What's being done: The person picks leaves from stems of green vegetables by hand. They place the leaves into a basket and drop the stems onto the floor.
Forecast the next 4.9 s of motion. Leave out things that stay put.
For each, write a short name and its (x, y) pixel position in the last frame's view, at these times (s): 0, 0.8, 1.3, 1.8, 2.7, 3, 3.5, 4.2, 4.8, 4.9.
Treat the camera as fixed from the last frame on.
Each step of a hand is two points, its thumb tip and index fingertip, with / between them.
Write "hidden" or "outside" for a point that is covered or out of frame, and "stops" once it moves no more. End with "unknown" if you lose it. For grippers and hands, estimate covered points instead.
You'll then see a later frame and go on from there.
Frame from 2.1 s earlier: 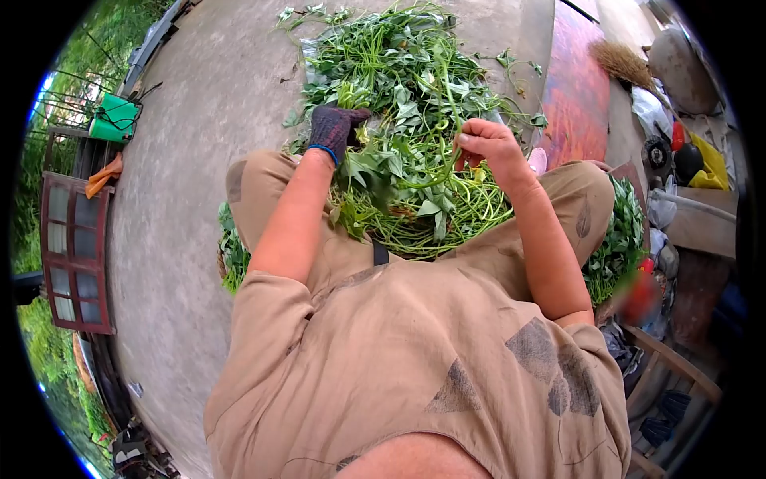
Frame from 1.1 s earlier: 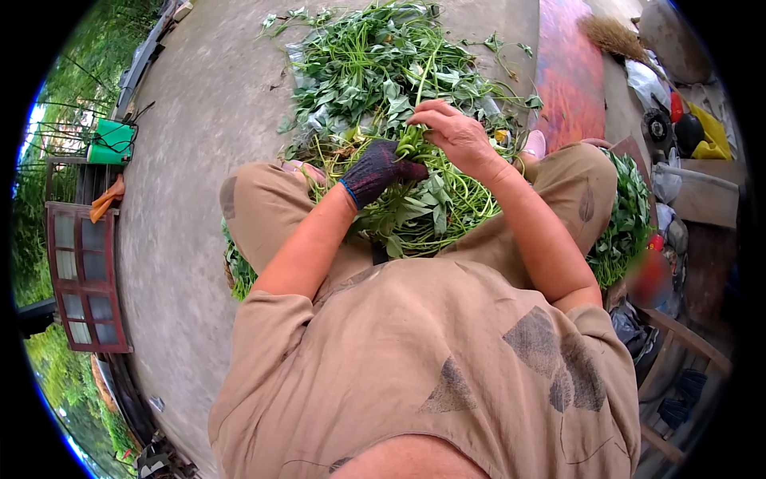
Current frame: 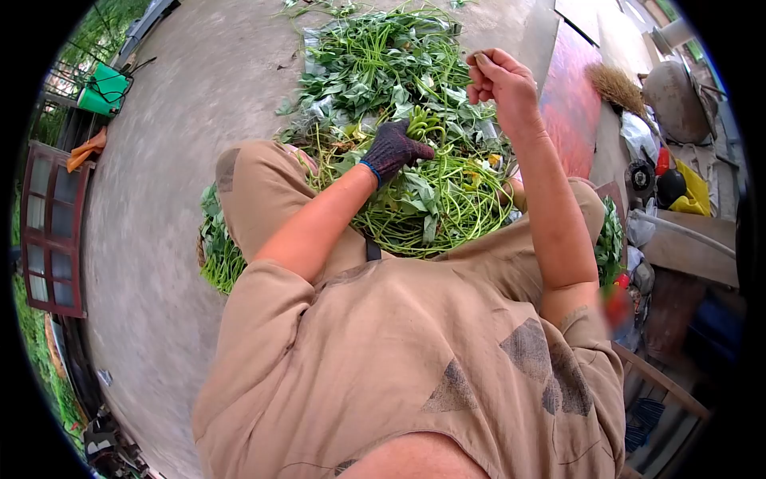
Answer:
large bunch of green leaves: (414, 177) (412, 191) (413, 194) (400, 159) (416, 176) (411, 174) (410, 172) (395, 177) (357, 175) (359, 174)
leafy vine with yellow leaf: hidden hidden (481, 136) (469, 137) (442, 133) (444, 138) (436, 145) (434, 138) (430, 132) (443, 122)
left hand: (433, 153)/(431, 133) (426, 150)/(424, 157) (423, 164)/(421, 168) (407, 123)/(403, 117) (436, 136)/(435, 138) (432, 139)/(431, 139) (430, 131)/(432, 126) (419, 136)/(403, 129) (342, 120)/(335, 126) (356, 125)/(346, 133)
right hand: (481, 56)/(469, 63) (481, 57)/(492, 42) (478, 153)/(488, 143) (473, 135)/(473, 135) (458, 175)/(469, 134) (454, 166)/(456, 134) (451, 173)/(448, 155) (465, 168)/(474, 171) (483, 160)/(485, 167) (495, 153)/(495, 159)

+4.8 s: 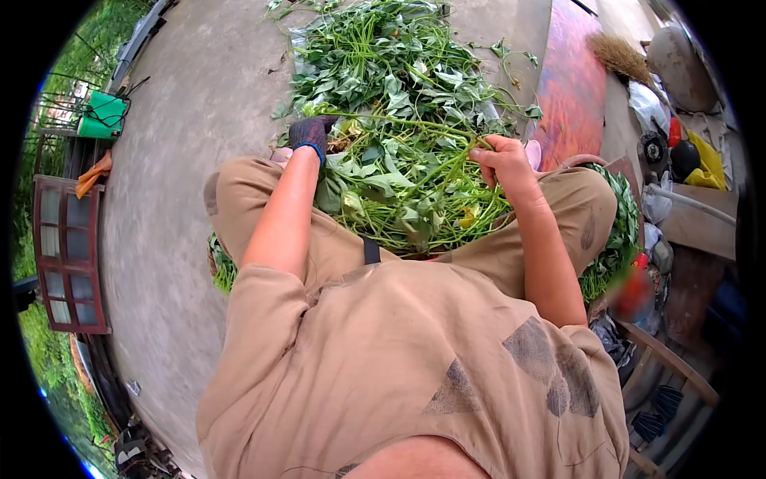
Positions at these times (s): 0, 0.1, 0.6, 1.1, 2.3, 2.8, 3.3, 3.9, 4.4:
large bunch of green leaves: (353, 174) (352, 174) (350, 147) (407, 176) (352, 172) (407, 199) (386, 187) (411, 193) (413, 193)
leafy vine with yellow leaf: (419, 123) (429, 112) (453, 120) (436, 108) (451, 111) (431, 129) (457, 121) (430, 134) (440, 134)
left hand: (331, 119)/(325, 127) (344, 124)/(334, 133) (323, 95)/(324, 98) (431, 137)/(424, 125) (341, 105)/(340, 113) (430, 162)/(434, 160) (395, 131)/(392, 138) (422, 140)/(429, 146) (425, 145)/(436, 143)
right hand: (473, 150)/(476, 157) (485, 141)/(486, 147) (498, 129)/(493, 135) (447, 153)/(450, 156) (493, 144)/(495, 157) (445, 135)/(437, 133) (464, 149)/(465, 156) (443, 162)/(443, 170) (457, 152)/(456, 161)

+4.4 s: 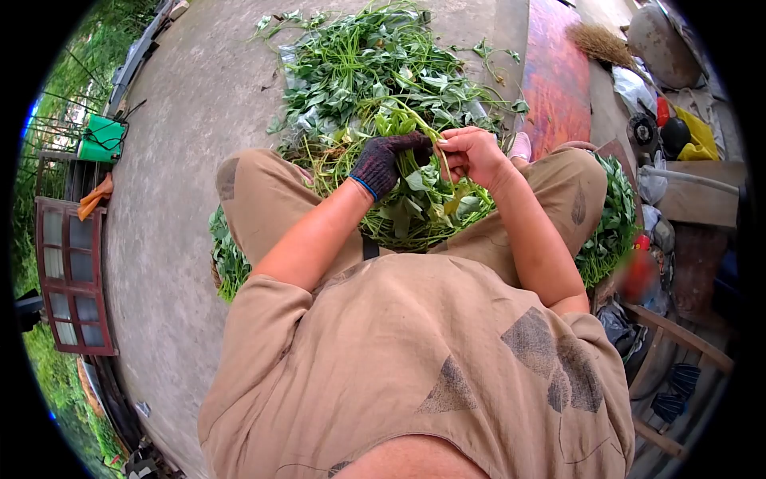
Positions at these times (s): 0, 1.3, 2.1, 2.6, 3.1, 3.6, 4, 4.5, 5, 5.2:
large bunch of green leaves: (405, 186) (379, 161) (391, 185) (408, 191) (405, 181) (400, 174) (403, 183) (404, 183) (398, 180) (406, 185)
leafy vine with yellow leaf: (424, 126) (481, 122) (451, 96) (447, 114) (446, 111) (427, 123) (429, 128) (431, 129) (419, 130) (458, 121)
left hand: (411, 138)/(422, 136) (355, 97)/(362, 100) (419, 164)/(422, 155) (440, 183)/(446, 168) (426, 150)/(440, 142) (406, 138)/(414, 145) (409, 156)/(417, 159) (421, 152)/(416, 162) (412, 148)/(411, 155) (420, 164)/(422, 163)
right hand: (441, 140)/(441, 148) (480, 127)/(484, 131) (456, 116)/(442, 113) (449, 115)/(445, 124) (445, 114)/(458, 112) (434, 137)/(429, 127) (427, 146)/(429, 141) (426, 130)/(433, 132) (411, 129)/(414, 132) (456, 110)/(458, 119)

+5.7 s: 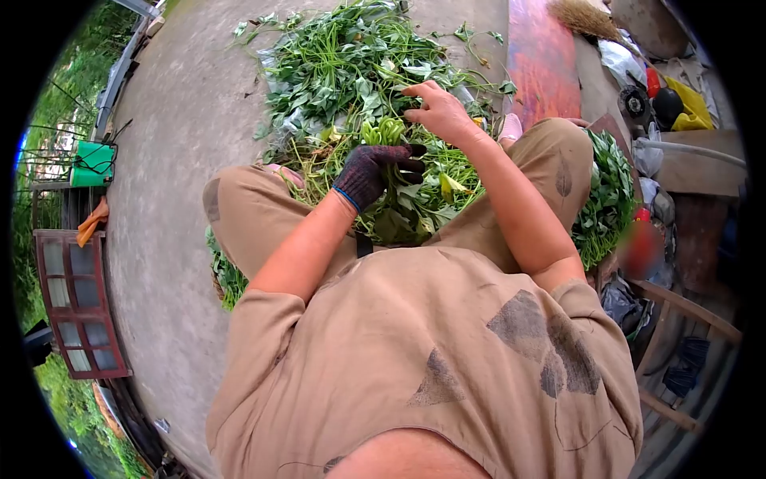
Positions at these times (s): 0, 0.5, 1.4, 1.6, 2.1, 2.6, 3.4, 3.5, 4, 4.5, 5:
large bunch of green leaves: (393, 192) (397, 168) (612, 192) (623, 195) (594, 219) (609, 195) stops
long curved green vine: hidden hidden hidden hidden (454, 121) (424, 54) (404, 78) (407, 84) (402, 97) (359, 120) (378, 89)
left hand: (401, 149)/(416, 149) (382, 131)/(395, 125) (496, 116)/(502, 113) (459, 173)/(454, 145) (432, 135)/(427, 121) (374, 65)/(372, 48) (362, 106)/(354, 97) (375, 107)/(362, 94) (331, 95)/(329, 102) (327, 78)/(342, 73) (324, 86)/(334, 90)
right hand: (408, 116)/(406, 91) (400, 140)/(415, 134) (627, 154)/(617, 148) (655, 213)/(651, 205) (615, 238)/(594, 241) (633, 152)/(628, 155) (434, 126)/(429, 122) (431, 130)/(426, 126) (431, 157)/(425, 154) (411, 185)/(403, 181) (437, 143)/(427, 145)

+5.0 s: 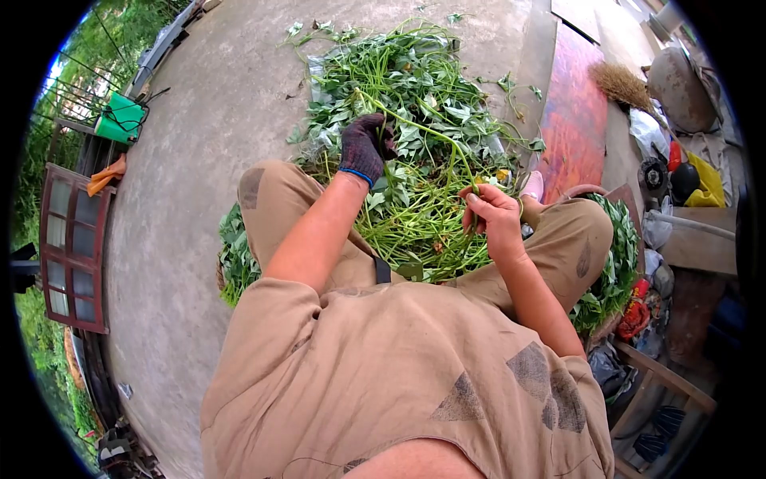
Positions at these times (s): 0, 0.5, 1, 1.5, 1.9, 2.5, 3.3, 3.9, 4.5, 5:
long curved green vine: (429, 131) (415, 162) (450, 123) (449, 129) (438, 149) (426, 153) (440, 149) (434, 160) (454, 160) (464, 181)
small bunch of leaf stalks: (383, 168) (367, 170) (355, 164) (389, 172) (429, 205) (418, 202) (431, 216) (424, 214) (437, 245) (415, 227)
left hand: (377, 114)/(386, 120) (366, 130)/(352, 128) (346, 116)/(345, 120) (399, 138)/(398, 147) (445, 168)/(453, 175) (428, 166)/(442, 171) (452, 201)/(450, 200) (445, 194)/(445, 198) (459, 211)/(463, 226) (449, 206)/(441, 220)
right hand: (472, 195)/(463, 195) (465, 207)/(459, 208) (491, 194)/(482, 196) (479, 191)/(470, 195) (455, 204)/(448, 210) (446, 211)/(442, 212) (452, 210)/(455, 209) (452, 203)/(452, 206) (467, 189)/(470, 186) (467, 197)/(468, 192)

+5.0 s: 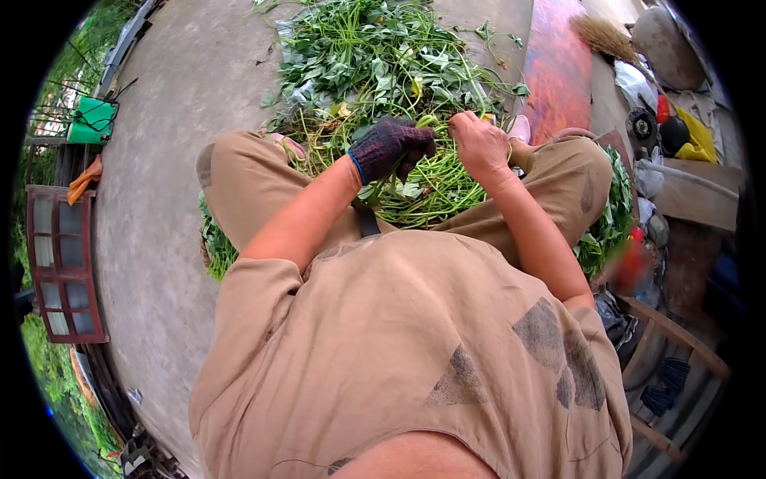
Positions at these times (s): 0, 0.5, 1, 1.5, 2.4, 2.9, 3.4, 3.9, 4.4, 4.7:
long curved green vine: (449, 114) (480, 83) hidden hidden hidden hidden hidden hidden hidden hidden
small bunch of leaf stalks: (401, 162) (324, 98) (352, 98) (299, 71) (284, 91) (281, 88) (293, 67) (316, 51) stops
small leafy sprig: hidden hidden hidden (410, 75) (482, 119) (353, 203) hidden hidden hidden hidden
left hand: (435, 136)/(429, 153) (307, 50)/(338, 55) (331, 47)/(345, 59) (308, 32)/(313, 42) (285, 38)/(295, 42) (285, 39)/(293, 47) (303, 36)/(309, 48) (330, 38)/(332, 51) stops
right hand: (453, 129)/(455, 125) (492, 110)/(495, 90) (336, 96)/(334, 109) (414, 80)/(410, 79) (487, 107)/(486, 105) (368, 215)/(363, 212) (352, 113)/(351, 114) (402, 76)/(413, 56) (400, 70)/(397, 67) (406, 71)/(409, 72)

